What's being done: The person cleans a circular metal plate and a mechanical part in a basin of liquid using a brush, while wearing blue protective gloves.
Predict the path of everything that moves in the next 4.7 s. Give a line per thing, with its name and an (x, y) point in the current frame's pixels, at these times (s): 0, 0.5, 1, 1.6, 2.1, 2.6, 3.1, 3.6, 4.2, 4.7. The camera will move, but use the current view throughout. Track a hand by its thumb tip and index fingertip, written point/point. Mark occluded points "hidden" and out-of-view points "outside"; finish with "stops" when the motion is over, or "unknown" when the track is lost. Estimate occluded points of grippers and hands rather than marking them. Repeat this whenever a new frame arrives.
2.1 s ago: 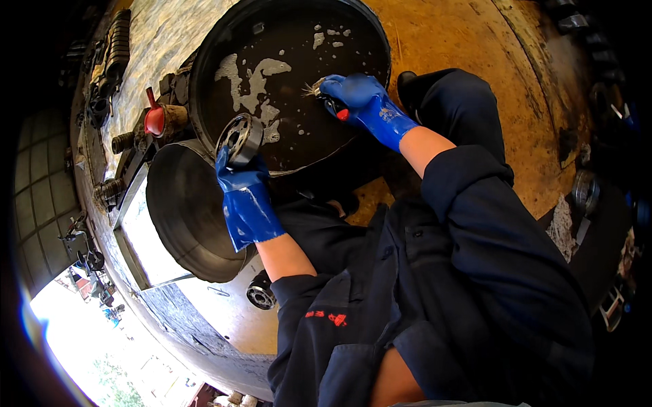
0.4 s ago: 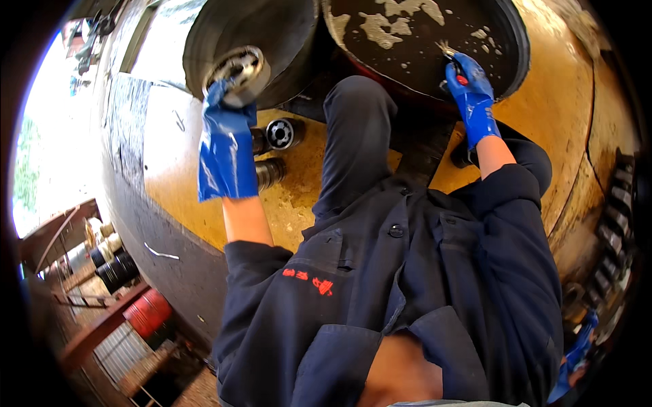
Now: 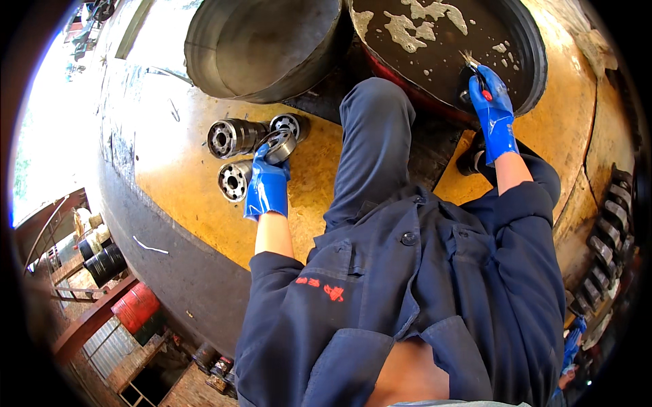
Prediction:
red-tipped black-handled brush: (478, 77) (481, 81) (479, 81) (476, 79) (497, 56) (517, 44) (529, 46) (524, 44) stops
circular metal plate with holes: (277, 146) (281, 138) (274, 130) (274, 130) (274, 130) hidden hidden hidden hidden hidden
left hand: (267, 143)/(269, 138) (279, 144)/(280, 142) (271, 153)/(277, 151) (279, 150)/(288, 151) (247, 52)/(251, 46) (431, 75)/(418, 49) (427, 81)/(413, 63) (414, 59)/(399, 41) (384, 54)/(381, 44) (383, 61)/(385, 49)
right hand: (476, 78)/(480, 67) (476, 80)/(479, 69) (475, 81)/(478, 69) (471, 79)/(477, 68) (490, 52)/(488, 58) (512, 41)/(509, 50) (522, 44)/(522, 55) (518, 40)/(517, 52) (520, 40)/(512, 41) (516, 34)/(507, 40)

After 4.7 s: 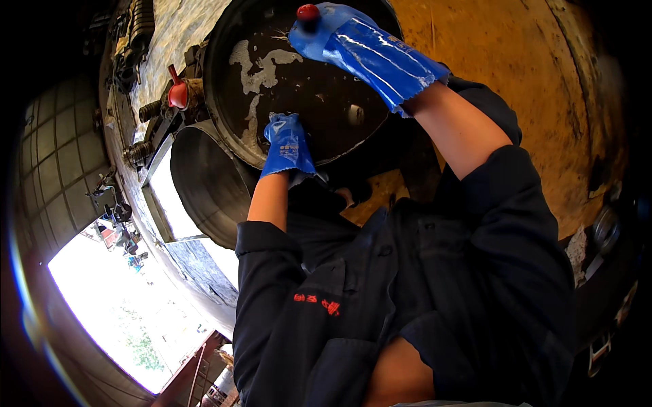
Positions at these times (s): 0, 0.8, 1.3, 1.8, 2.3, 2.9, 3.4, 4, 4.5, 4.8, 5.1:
red-tipped black-handled brush: (305, 22) (302, 22) (299, 19) (290, 21) (298, 26) (297, 28) (310, 24) (312, 30) (311, 23) (315, 19) (323, 24)
left hand: (296, 137)/(289, 124) (293, 129)/(285, 123) (295, 133)/(287, 123) (297, 134)/(287, 130) (296, 138)/(291, 137) (290, 127)/(282, 126) (290, 125)/(286, 126) (293, 122)/(289, 116) (318, 131)/(310, 124) (324, 129)/(323, 125) (315, 134)/(315, 136)
right hand: (288, 33)/(300, 40) (288, 37)/(300, 30) (292, 32)/(301, 30) (288, 39)/(297, 37) (293, 41)/(301, 38) (284, 35)/(295, 28) (305, 29)/(317, 26) (304, 33)/(317, 34) (300, 31)/(312, 26) (305, 28)/(314, 24) (315, 28)/(326, 21)

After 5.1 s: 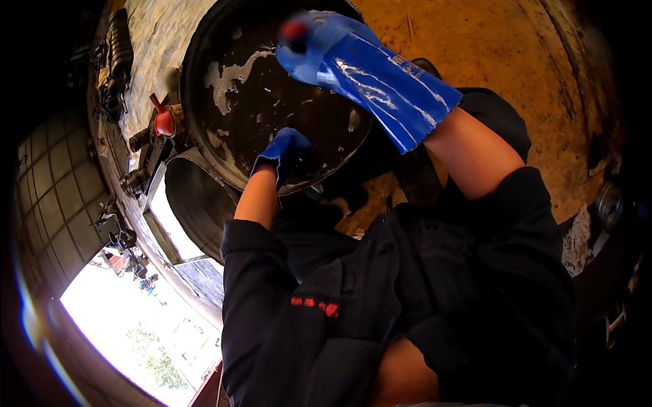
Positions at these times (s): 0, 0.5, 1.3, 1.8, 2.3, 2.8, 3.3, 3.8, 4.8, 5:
red-tipped black-handled brush: (294, 39) (284, 42) (281, 46) (286, 46) (281, 50) (277, 56) (279, 55) (286, 49) (287, 36) (288, 27)
round steel bearing: hidden hidden hidden hidden hidden hidden hidden (243, 141) (229, 133) (229, 133)
left hand: (306, 146)/(306, 147) (314, 155)/(309, 148) (315, 159)/(308, 146) (337, 155)/(328, 146) (331, 158)/(327, 152) (339, 152)/(341, 151) (324, 146)/(325, 146) (248, 137)/(248, 133) (302, 142)/(285, 135) (306, 140)/(288, 132)
right hand: (287, 45)/(298, 35) (277, 54)/(288, 43) (274, 57)/(284, 50) (271, 57)/(282, 48) (275, 60)/(284, 52) (270, 69)/(279, 61) (273, 70)/(285, 58) (282, 60)/(282, 51) (282, 45)/(292, 40) (276, 44)/(289, 47)

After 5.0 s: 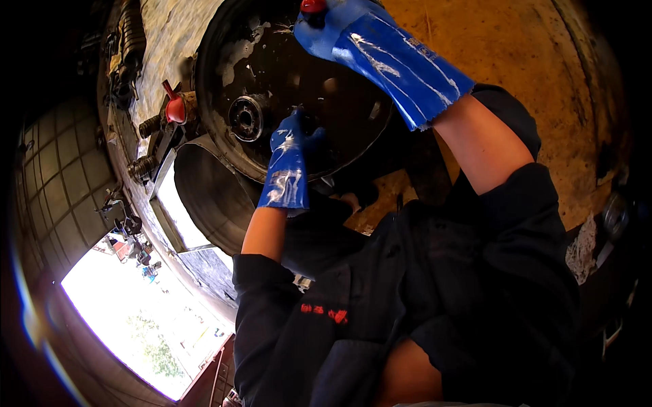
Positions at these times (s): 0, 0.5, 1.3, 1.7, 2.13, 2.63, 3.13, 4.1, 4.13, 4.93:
red-tipped black-handled brush: (312, 16) (304, 28) (291, 33) (297, 38) (296, 42) (307, 29) (317, 16) outside outside (312, 0)
left hand: (321, 132)/(303, 123) (296, 138)/(274, 134) (312, 131)/(305, 129) (303, 148)/(302, 146) (299, 119)/(298, 112) (321, 118)/(320, 106) (336, 128)/(330, 113) (298, 30)/(291, 27) (299, 29)/(292, 27) (307, 142)/(290, 129)
right hand: (300, 31)/(311, 36) (294, 36)/(306, 29) (295, 47)/(304, 33) (291, 54)/(300, 41) (286, 57)/(294, 44) (296, 44)/(301, 29) (297, 20)/(311, 15) outside outside (304, 7)/(313, 10)

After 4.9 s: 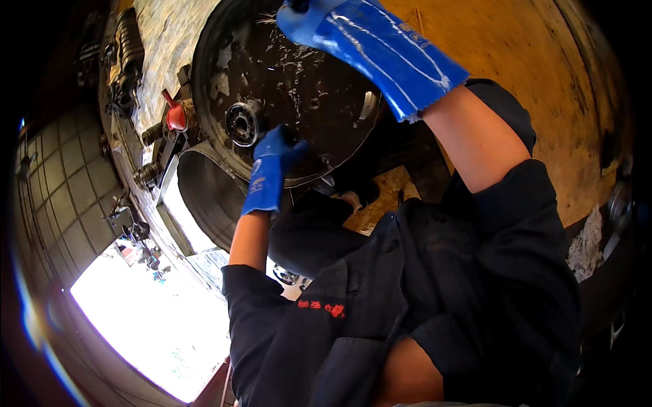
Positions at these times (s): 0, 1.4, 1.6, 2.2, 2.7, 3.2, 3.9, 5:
red-tipped black-handled brush: (293, 7) (303, 19) (300, 19) (298, 22) (293, 24) (285, 33) (305, 28) (300, 27)
left hand: (304, 144)/(287, 132) (280, 132)/(264, 118) (331, 136)/(327, 118) (329, 132)/(325, 126) (324, 125)/(321, 118) (318, 137)/(321, 131) (328, 132)/(329, 128) (260, 127)/(239, 117)
right hand: (285, 15)/(296, 16) (297, 29)/(306, 32) (290, 29)/(298, 30) (292, 30)/(299, 34) (287, 32)/(295, 35) (272, 41)/(286, 41) (297, 39)/(304, 42) (286, 39)/(300, 41)

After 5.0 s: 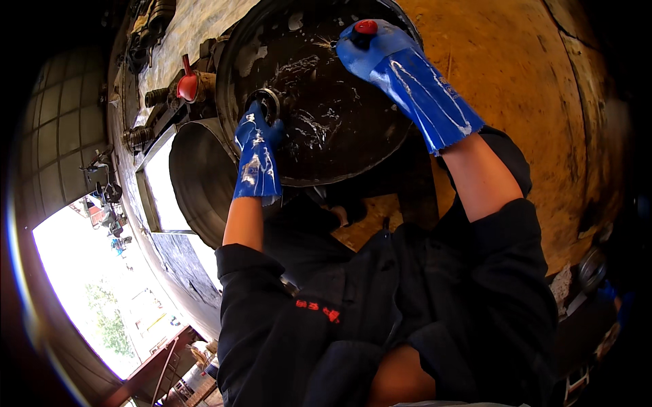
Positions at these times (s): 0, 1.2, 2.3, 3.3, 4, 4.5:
red-tipped black-handled brush: (359, 38) (345, 36) (340, 42) (344, 62) (336, 71) (346, 106)
round steel bearing: (264, 106) (330, 128) hidden hidden (281, 103) (298, 119)
left hand: (277, 119)/(258, 103) (332, 156)/(320, 113) (290, 135)/(280, 119) (304, 111)/(291, 91) (286, 112)/(276, 102) (304, 126)/(293, 117)
right hand: (343, 44)/(353, 50) (336, 46)/(347, 43) (334, 51)/(341, 57) (331, 66)/(340, 63) (325, 90)/(339, 89) (350, 122)/(359, 109)

